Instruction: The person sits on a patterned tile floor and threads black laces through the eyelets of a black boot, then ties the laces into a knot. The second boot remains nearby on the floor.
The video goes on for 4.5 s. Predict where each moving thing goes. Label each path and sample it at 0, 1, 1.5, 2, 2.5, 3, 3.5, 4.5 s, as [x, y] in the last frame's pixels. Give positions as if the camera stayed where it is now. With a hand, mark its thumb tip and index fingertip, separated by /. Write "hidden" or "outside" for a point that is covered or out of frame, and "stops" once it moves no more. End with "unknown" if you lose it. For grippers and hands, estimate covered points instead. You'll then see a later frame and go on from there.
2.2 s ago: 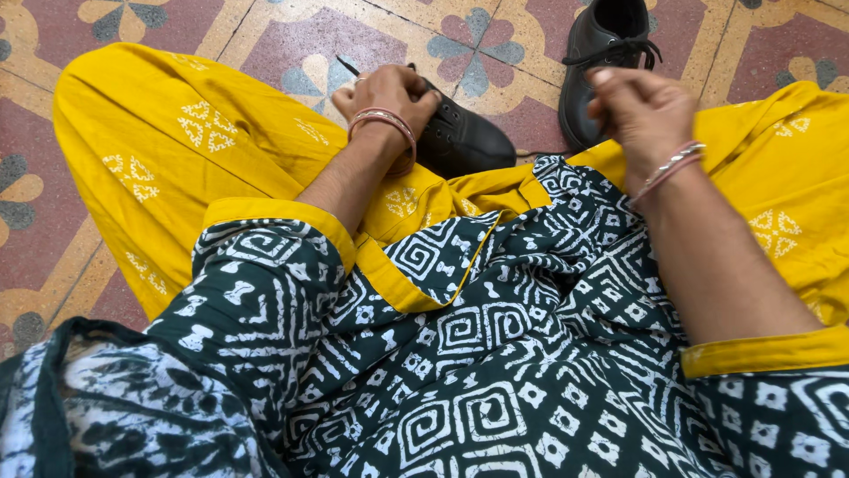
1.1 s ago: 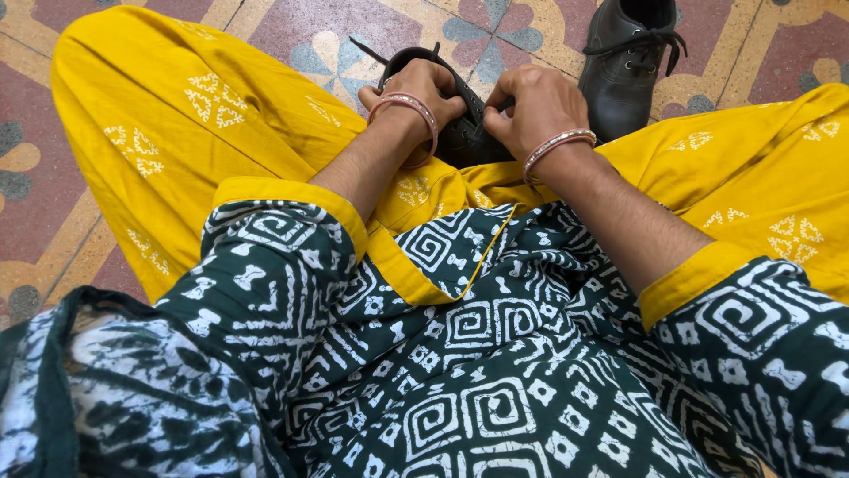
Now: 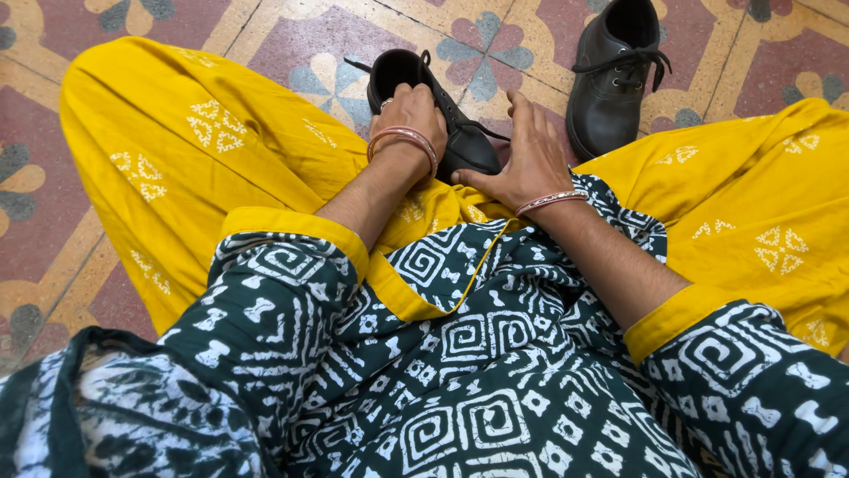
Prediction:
black leather boot: [444, 122] [438, 128] [433, 126] [445, 141] [460, 139] stops
black shoelace: [458, 122] [415, 66] [350, 43] [337, 60] [331, 78] [340, 83] stops
left hand: [436, 109]/[426, 105] [394, 67]/[382, 67] [257, 7]/[250, 19] outside [436, 130]/[435, 111] [448, 137]/[449, 128] [441, 117]/[437, 109] [443, 130]/[437, 115]
right hand: [459, 182]/[517, 90] [460, 177]/[491, 85] [475, 179]/[504, 88] [495, 185]/[513, 98] [503, 184]/[528, 101] [493, 183]/[514, 100] [493, 182]/[515, 102] [495, 181]/[520, 106]

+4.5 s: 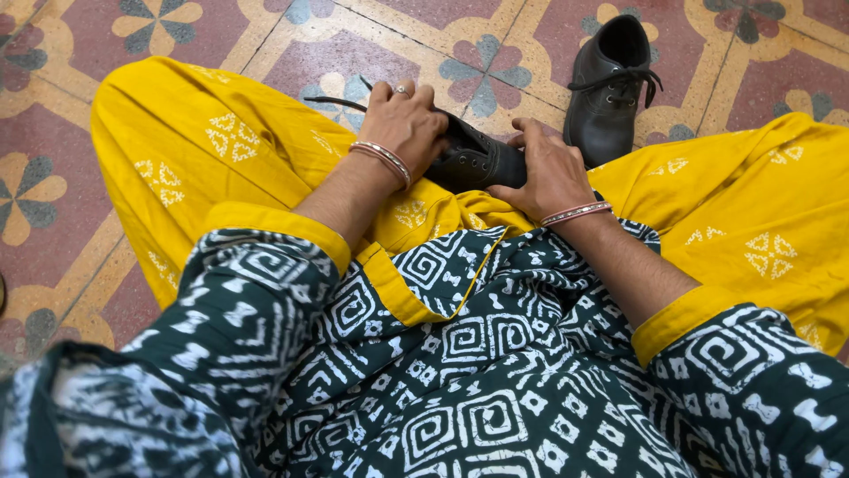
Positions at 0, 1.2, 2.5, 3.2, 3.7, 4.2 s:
black leather boot: [462, 154] [464, 148] [468, 141] [466, 143] [468, 145] [482, 146]
black shoelace: [342, 102] [354, 70] [421, 112] [445, 134] [373, 71] [481, 140]
left hand: [442, 147]/[437, 133] outside/[233, 2] [395, 73]/[388, 34] [448, 114]/[441, 106] [459, 103]/[441, 103] [479, 113]/[464, 119]
right hand: [492, 195]/[515, 124] [500, 191]/[531, 127] [504, 173]/[523, 129] stops

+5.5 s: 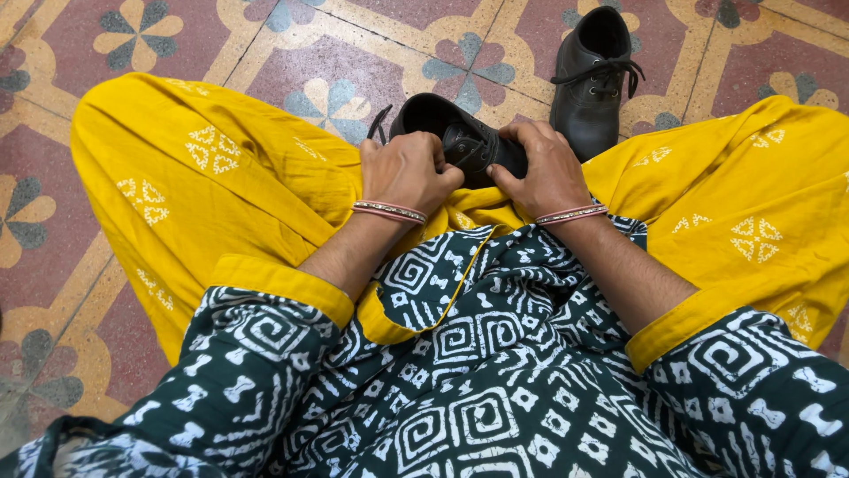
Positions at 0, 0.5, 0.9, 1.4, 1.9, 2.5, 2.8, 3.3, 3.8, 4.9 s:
black leather boot: [459, 141] [454, 140] [439, 122] [468, 147] [476, 142] [458, 122] [465, 136] [462, 143] [467, 146] [456, 154]
black shoelace: [467, 154] [462, 157] [372, 127] [489, 155] [512, 142] [475, 163] [477, 162] [478, 153] [479, 151] [461, 146]
left hand: [451, 172]/[439, 171] [438, 178]/[428, 169] [471, 169]/[461, 161] [467, 135]/[445, 147] [467, 139]/[456, 142] [472, 168]/[462, 160] [466, 163]/[457, 157] [468, 165]/[456, 137] [462, 168]/[462, 144] [456, 167]/[454, 152]
right hand: [493, 171]/[505, 137] [492, 169]/[502, 134] [470, 178]/[470, 112] [514, 148]/[520, 153] [601, 111]/[612, 77] [482, 168]/[479, 162] [489, 170]/[486, 171] [499, 155]/[496, 152] [493, 152]/[494, 146] [482, 141]/[466, 140]

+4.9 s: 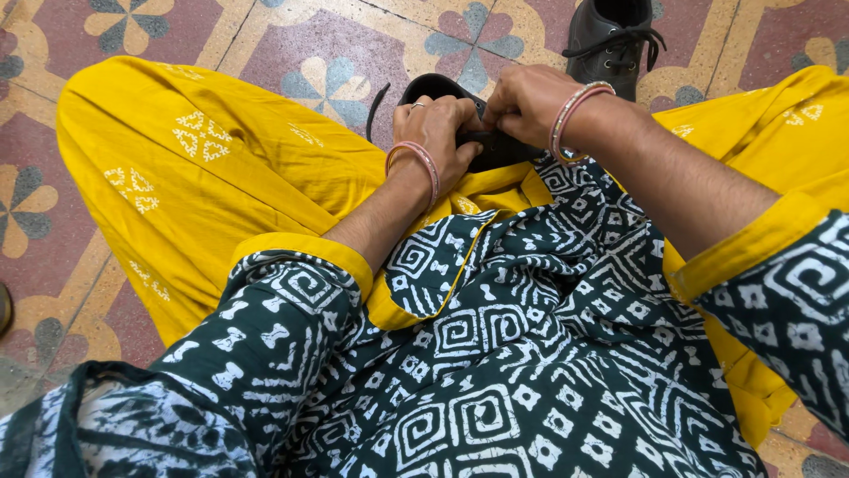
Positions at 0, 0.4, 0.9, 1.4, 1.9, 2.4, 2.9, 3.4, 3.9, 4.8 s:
black leather boot: [478, 137] [476, 138] [476, 139] [474, 138] [478, 139] [475, 137] [471, 137] [481, 127] [481, 127] [492, 119]
right hand: [505, 123]/[487, 122] [493, 119]/[488, 119] [490, 125]/[479, 121] [490, 132]/[477, 123] [488, 128]/[480, 117] [485, 126]/[481, 113] [499, 126]/[482, 118] [488, 159]/[515, 159] [499, 150]/[509, 153] [457, 253]/[450, 247]

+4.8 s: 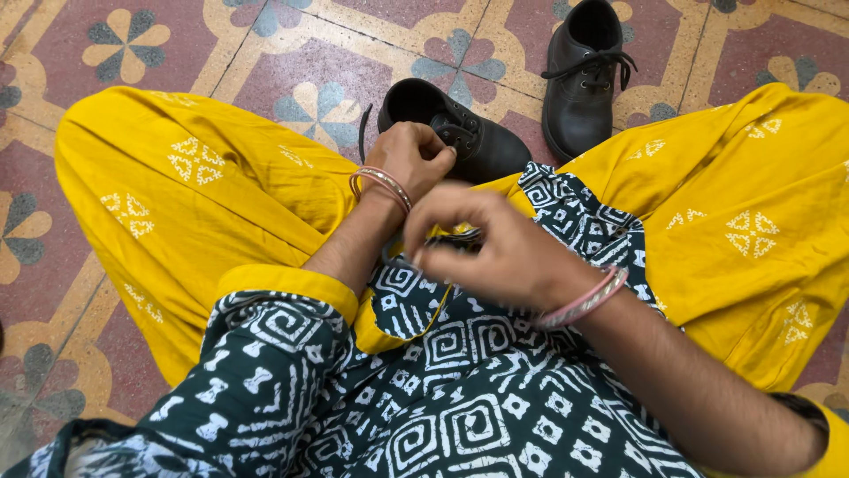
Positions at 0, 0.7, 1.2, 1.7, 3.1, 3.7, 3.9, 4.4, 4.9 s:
black leather boot: [459, 133] [439, 121] [435, 120] [439, 127] [438, 128] [434, 124] [433, 124] [428, 126] [437, 127]
black shoelace: [451, 135] [433, 131] [436, 128] [454, 157] [443, 161] [437, 126] [436, 127] [424, 131] [449, 159]
left hand: [454, 152]/[440, 153] [470, 178]/[447, 180] [470, 183]/[452, 188] [433, 146]/[422, 150] [388, 101]/[383, 55] [306, 39]/[322, 44] [252, 14]/[277, 20] outside/[261, 13] [404, 98]/[402, 103]
right hand: [423, 264]/[418, 258] [470, 163]/[482, 114] [473, 160]/[480, 120] [470, 166]/[482, 117] [471, 171]/[483, 118] [472, 170]/[484, 119] [471, 171]/[482, 119] stops

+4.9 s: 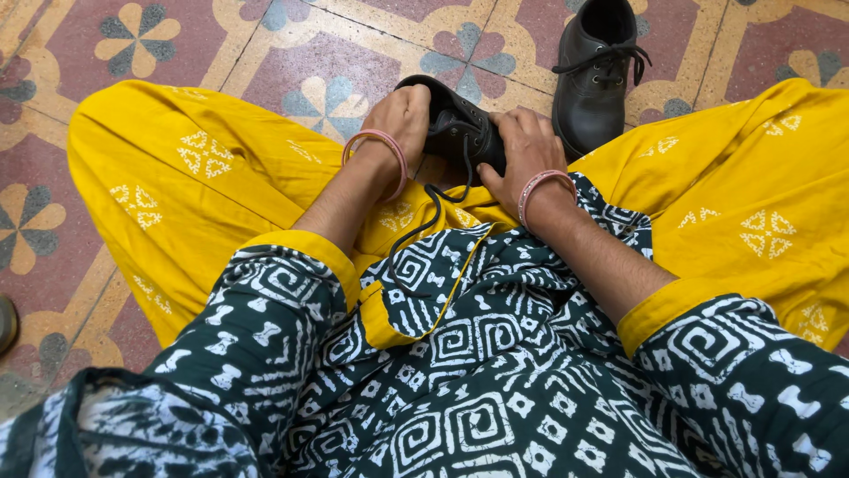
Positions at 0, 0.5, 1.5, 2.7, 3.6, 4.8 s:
black leather boot: [454, 127] [459, 126] [471, 127] stops
black shoelace: [466, 159] [464, 163] [465, 164] [477, 115] [521, 130] [483, 110]
left hand: [422, 98]/[419, 103] [443, 118]/[437, 110] [458, 104]/[450, 97] [458, 110]/[452, 106] [471, 147]/[450, 116] [471, 137]/[460, 126]
right hand: [483, 171]/[495, 116] [480, 168]/[494, 112] [484, 164]/[498, 109] [508, 88]/[505, 96] [606, 85]/[617, 64] [503, 96]/[508, 98]

